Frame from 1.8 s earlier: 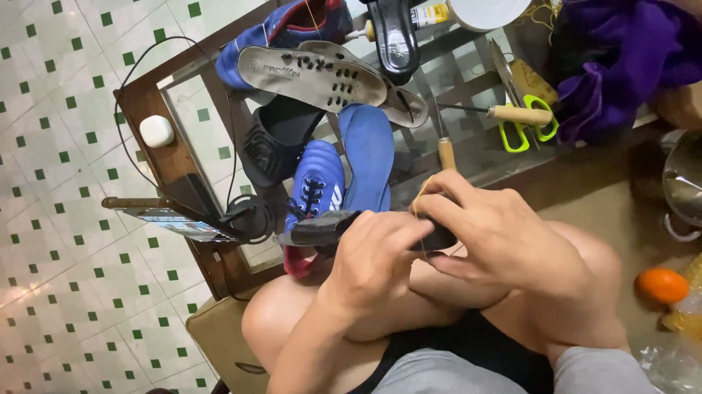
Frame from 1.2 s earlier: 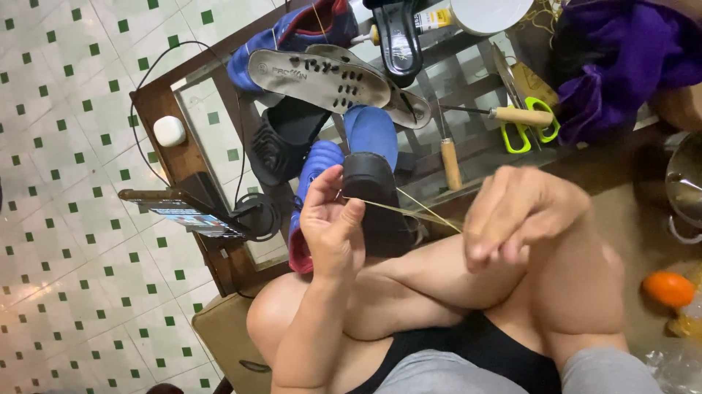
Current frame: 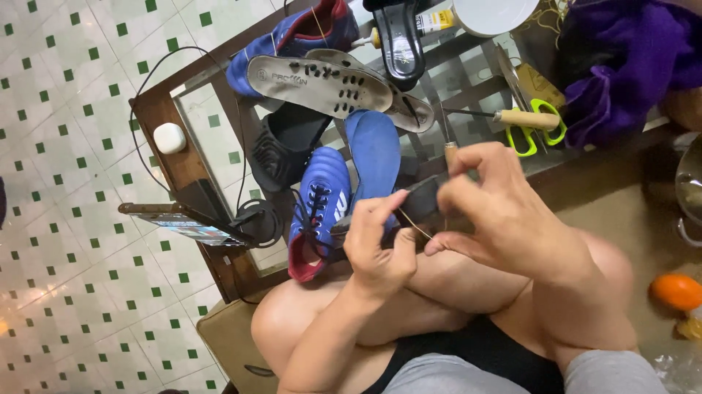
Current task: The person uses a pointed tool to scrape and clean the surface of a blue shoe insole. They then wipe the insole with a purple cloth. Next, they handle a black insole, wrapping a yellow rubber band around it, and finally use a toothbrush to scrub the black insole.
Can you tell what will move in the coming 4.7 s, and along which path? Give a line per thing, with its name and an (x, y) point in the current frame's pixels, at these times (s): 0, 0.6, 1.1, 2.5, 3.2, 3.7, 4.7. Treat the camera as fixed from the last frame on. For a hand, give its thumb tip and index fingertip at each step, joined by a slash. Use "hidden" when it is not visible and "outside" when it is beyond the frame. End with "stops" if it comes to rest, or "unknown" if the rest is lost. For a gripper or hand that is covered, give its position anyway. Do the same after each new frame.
black heeled sandal: (404, 213) (376, 199) (369, 203) (412, 214) (413, 222) (408, 224) (426, 231)
yellow rubber band: (415, 224) (388, 223) (412, 200) (407, 225) (416, 224) (401, 238) (417, 245)
left hand: (406, 225)/(401, 195) (374, 209)/(341, 173) (373, 223)/(328, 193) (412, 232)/(386, 189) (422, 238)/(393, 192) (431, 264)/(400, 193) (420, 265)/(406, 211)
right hand: (432, 247)/(443, 207) (464, 284)/(487, 295) (469, 219)/(420, 157) (432, 231)/(413, 181) (438, 239)/(426, 202) (409, 266)/(402, 184) (445, 295)/(408, 203)

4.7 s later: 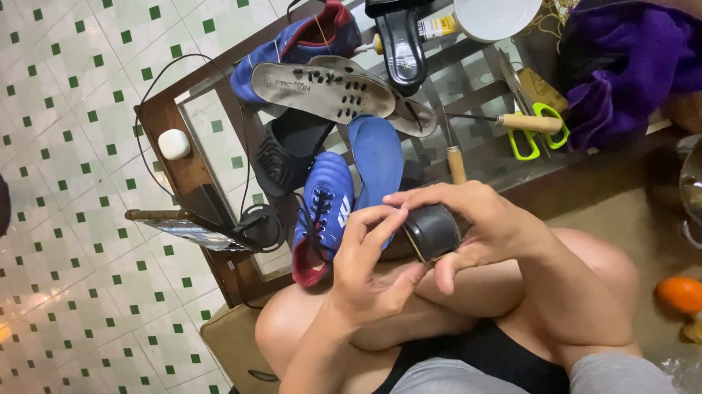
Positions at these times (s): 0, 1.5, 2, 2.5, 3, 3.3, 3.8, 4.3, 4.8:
black heeled sandal: (426, 232) (428, 238) (429, 240) (424, 237) (416, 242) (424, 257) (423, 221) (412, 235) (416, 255)
yellow rubber band: (417, 246) (420, 255) (421, 255) (415, 248) (403, 228) (410, 245) (423, 227) (405, 217) (410, 196)
left hand: (420, 266)/(405, 213) (424, 270)/(403, 221) (425, 267)/(405, 223) (419, 262)/(404, 219) (414, 258)/(376, 267) (418, 281)/(387, 296) (433, 229)/(398, 193) (435, 244)/(404, 185) (421, 232)/(413, 190)
right hand: (445, 295)/(407, 205) (450, 301)/(408, 219) (442, 301)/(403, 217) (434, 301)/(394, 208) (399, 268)/(406, 213) (402, 274)/(415, 226) (445, 201)/(410, 202) (421, 229)/(406, 186) (495, 91)/(497, 75)

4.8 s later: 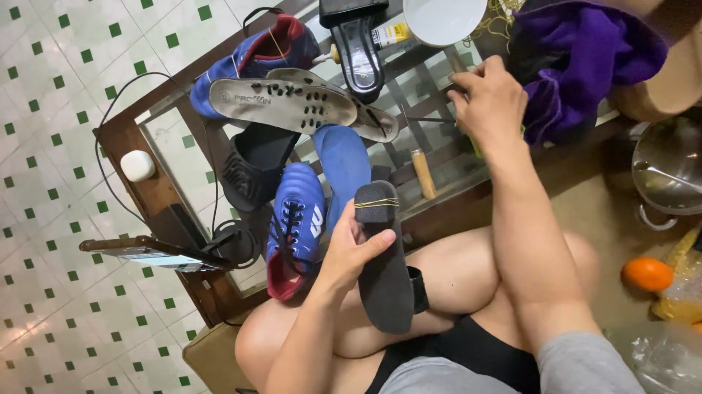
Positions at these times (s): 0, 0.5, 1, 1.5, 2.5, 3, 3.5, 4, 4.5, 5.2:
black heeled sandal: (386, 263) (380, 258) (364, 229) (369, 229) (329, 242) (330, 223) (330, 227) (321, 234) (347, 225) (309, 217)
yellow rubber band: (376, 204) (370, 202) (366, 212) (372, 234) (387, 246) (327, 226) (337, 229) (347, 232) (358, 235) (303, 233)
yellow rubber band: hidden hidden (441, 141) (407, 213) (385, 204) (371, 232) (393, 224) (380, 217) (365, 241) (342, 249)
left hand: (388, 239)/(380, 197) (359, 210)/(374, 196) (368, 225)/(359, 197) (376, 247)/(360, 204) (378, 243)/(383, 216) (338, 233)/(304, 200) (347, 244)/(307, 217) (382, 236)/(384, 215) (349, 242)/(348, 205) (319, 229)/(282, 206)
right hand: (455, 94)/(456, 79) (471, 64)/(475, 66) (452, 159)/(425, 162) (411, 255)/(392, 193) (410, 277)/(383, 217) (431, 255)/(426, 254) (419, 252)/(356, 176) (395, 257)/(381, 223) (373, 259)/(396, 230) (410, 291)/(425, 302)

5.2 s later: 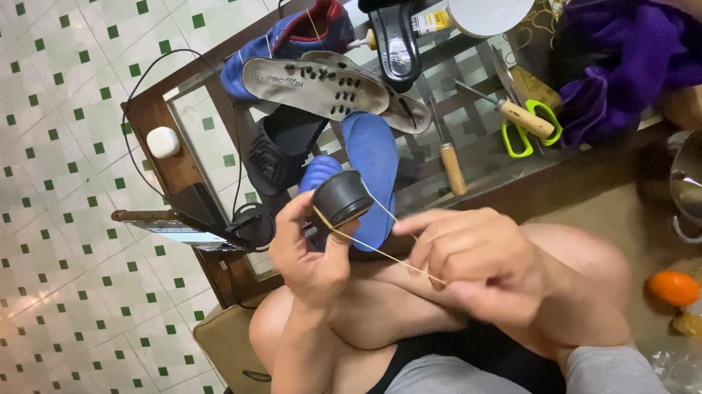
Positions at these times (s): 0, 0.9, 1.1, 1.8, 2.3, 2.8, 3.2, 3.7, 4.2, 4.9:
black heeled sandal: (342, 206) (343, 205) (346, 203) (340, 211) (340, 210) (369, 214) (363, 207) (382, 145) (346, 168) (335, 171)
yellow rubber band: (335, 222) (379, 197) (391, 198) (398, 206) (395, 207) (366, 217) (418, 244) (424, 218) (405, 230) (383, 242)
yellow rubber band: (378, 241) (424, 206) (424, 204) (422, 209) (398, 207) (369, 206) (421, 241) (427, 215) (407, 229) (385, 245)
left hand: (351, 219)/(316, 193) (375, 221)/(389, 217) (390, 221)/(400, 219) (405, 237)/(414, 228) (405, 237)/(397, 234) (383, 216)/(348, 213) (411, 266)/(410, 265) (377, 226)/(312, 190) (331, 199)/(375, 166) (318, 202)/(369, 177)
right hand: (452, 288)/(468, 300) (396, 242)/(401, 185) (400, 237)/(407, 178) (408, 240)/(403, 196) (393, 240)/(400, 186) (396, 228)/(398, 184) (446, 212)/(397, 185) (430, 196)/(420, 155) (374, 269)/(354, 249) (407, 193)/(425, 186)

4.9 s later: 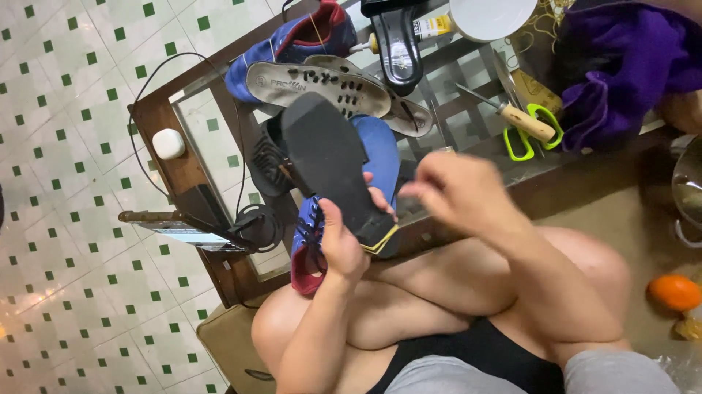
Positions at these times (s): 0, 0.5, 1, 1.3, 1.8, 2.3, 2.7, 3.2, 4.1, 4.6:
black heeled sandal: (335, 170) (286, 173) (209, 179) (195, 197) (335, 157) (295, 149) (288, 147) (323, 153) (360, 168) (362, 176)
yellow rubber band: (381, 241) (345, 235) (300, 247) (323, 241) (354, 233) (330, 221) (326, 220) (350, 223) (366, 238) (370, 252)
yellow rubber band: (383, 243) (347, 237) (303, 249) (325, 243) (355, 235) (331, 224) (327, 222) (351, 226) (367, 242) (371, 254)
awl with pale wooden handle: (516, 117) (494, 129) (460, 124) (485, 110) stops
blue insole: (378, 159) (378, 159) (378, 159) (369, 173) (397, 172) (396, 144) (406, 174) stops
blue and white toothbrush: hidden hidden hidden hidden (369, 182) (370, 174) (390, 169) (530, 41) (521, 35) (530, 53)
left hand: (317, 200)/(368, 175) (264, 206)/(320, 178) (219, 263)/(273, 190) (265, 294)/(229, 272) (328, 173)/(365, 190) (284, 177)/(320, 164) (277, 175)/(316, 161) (302, 177)/(345, 164) (317, 176)/(380, 172) (311, 176)/(375, 163)
right hand: (405, 192)/(423, 185) (497, 130)/(535, 118) (420, 167)/(432, 161) (377, 236)/(351, 214) (414, 186)/(415, 175) (371, 218)/(385, 186) (406, 195)/(419, 192) (568, 72)/(568, 83) (545, 73)/(541, 50) (550, 79)/(549, 66)

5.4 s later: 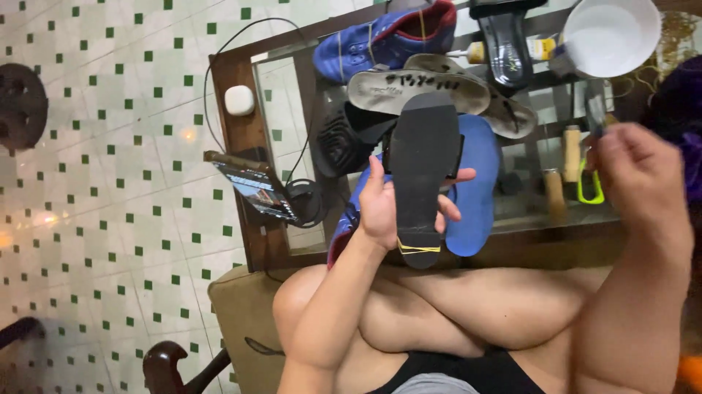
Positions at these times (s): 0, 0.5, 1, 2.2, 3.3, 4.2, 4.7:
black heeled sandal: (423, 175) (431, 178) (432, 182) (437, 177) (414, 172) (423, 170) (409, 161)
yellow rubber band: (418, 248) (419, 253) (418, 255) (423, 252) (420, 248) (429, 247) (426, 236)
yellow rubber band: (419, 252) (420, 255) (419, 257) (424, 254) (420, 251) (430, 249) (427, 238)
blue and white toothbrush: (592, 104) (505, 151) (496, 169) (488, 155) (532, 145) (517, 133) (486, 148)
left hand: (367, 153)/(450, 155) (382, 154)/(457, 159) (388, 157)/(459, 165) (375, 161)/(465, 179) (367, 158)/(438, 155) (369, 154)/(453, 193) (363, 159)/(445, 169)
right hand: (607, 143)/(596, 151) (539, 170)/(531, 155) (533, 184)/(520, 171) (510, 169)/(501, 170) (556, 165)/(546, 149) (530, 153)/(520, 152) (491, 170)/(487, 164)

